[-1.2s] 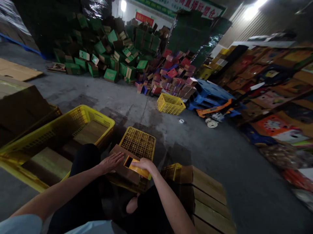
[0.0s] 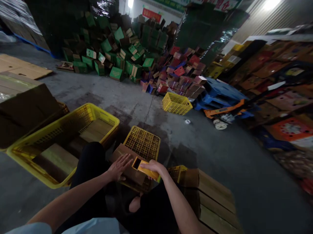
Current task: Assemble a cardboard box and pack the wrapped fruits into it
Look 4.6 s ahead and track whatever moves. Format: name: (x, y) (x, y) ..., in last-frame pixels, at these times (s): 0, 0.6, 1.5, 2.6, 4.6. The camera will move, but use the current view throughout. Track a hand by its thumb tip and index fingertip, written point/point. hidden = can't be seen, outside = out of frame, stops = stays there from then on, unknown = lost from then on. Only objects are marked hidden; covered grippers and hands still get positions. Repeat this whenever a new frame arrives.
yellow tape dispenser: (147, 170) (146, 170) (149, 172) (154, 176) hidden
left hand: (125, 179)/(133, 159) (128, 181)/(135, 161) (131, 180)/(137, 162) (132, 181)/(139, 164) (133, 187)/(139, 166)
right hand: (141, 165)/(146, 173) (139, 165)/(146, 174) (144, 167)/(149, 176) (149, 171)/(154, 180) unknown

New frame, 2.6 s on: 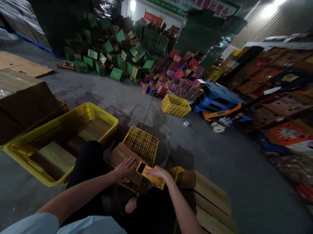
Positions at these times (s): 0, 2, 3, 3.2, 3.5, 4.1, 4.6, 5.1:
yellow tape dispenser: (151, 175) hidden (150, 183) (151, 184) (152, 186) (153, 187) (154, 190) (153, 190)
left hand: (129, 181)/(137, 164) (130, 187)/(136, 166) (133, 187)/(140, 169) (133, 187)/(140, 169) (131, 188)/(140, 169) (134, 191)/(142, 172) (134, 191)/(142, 172) (137, 191)/(144, 173)

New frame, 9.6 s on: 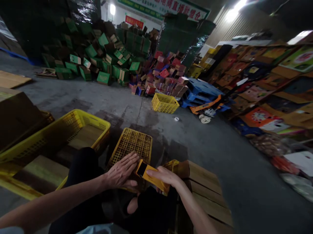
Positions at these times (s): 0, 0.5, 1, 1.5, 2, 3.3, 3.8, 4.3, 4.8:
yellow tape dispenser: (153, 177) (154, 180) (155, 182) (153, 182) (159, 189) (136, 171) (121, 161) (120, 158) (128, 163)
small brown cardboard box: (130, 173) (132, 171) (132, 170) (132, 169) (132, 169) (126, 172) (121, 172) (122, 172) (126, 175)
left hand: (135, 186)/(140, 162) (130, 187)/(137, 161) (133, 186)/(138, 163) (133, 192)/(141, 163) (132, 193)/(142, 167) (114, 154)/(116, 156) (106, 154)/(110, 150) (110, 159)/(111, 150) (117, 169)/(116, 156)
right hand: (148, 171)/(153, 182) (151, 173)/(155, 185) (152, 176)/(156, 185) (152, 176)/(154, 186) (155, 181)/(157, 190) (133, 166)/(136, 174) (114, 157)/(119, 163) (114, 155)/(118, 161) (123, 160)/(128, 167)

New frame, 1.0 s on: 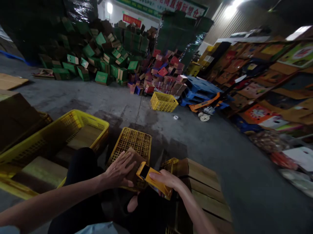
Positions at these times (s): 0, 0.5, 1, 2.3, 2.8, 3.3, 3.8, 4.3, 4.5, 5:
yellow tape dispenser: (154, 180) (152, 180) (158, 187) (135, 169) (119, 160) (119, 157) (127, 162) (131, 165) (131, 165) (137, 168)
small brown cardboard box: (131, 168) (131, 168) (130, 168) (125, 171) (120, 171) (121, 171) (126, 174) stops
left hand: (132, 185)/(137, 162) (132, 190)/(139, 162) (130, 192)/(140, 165) (112, 153)/(115, 156) (105, 153)/(109, 149) (108, 158)/(110, 149) (117, 168)/(115, 155) (121, 177)/(121, 158) stops
right hand: (151, 174)/(154, 184) (150, 174)/(153, 184) (154, 179)/(156, 188) (131, 165)/(135, 173) (113, 156)/(118, 163) (113, 154)/(117, 160) (122, 159)/(127, 166) (126, 161)/(132, 168) (126, 161)/(132, 168) (133, 164)/(138, 172)

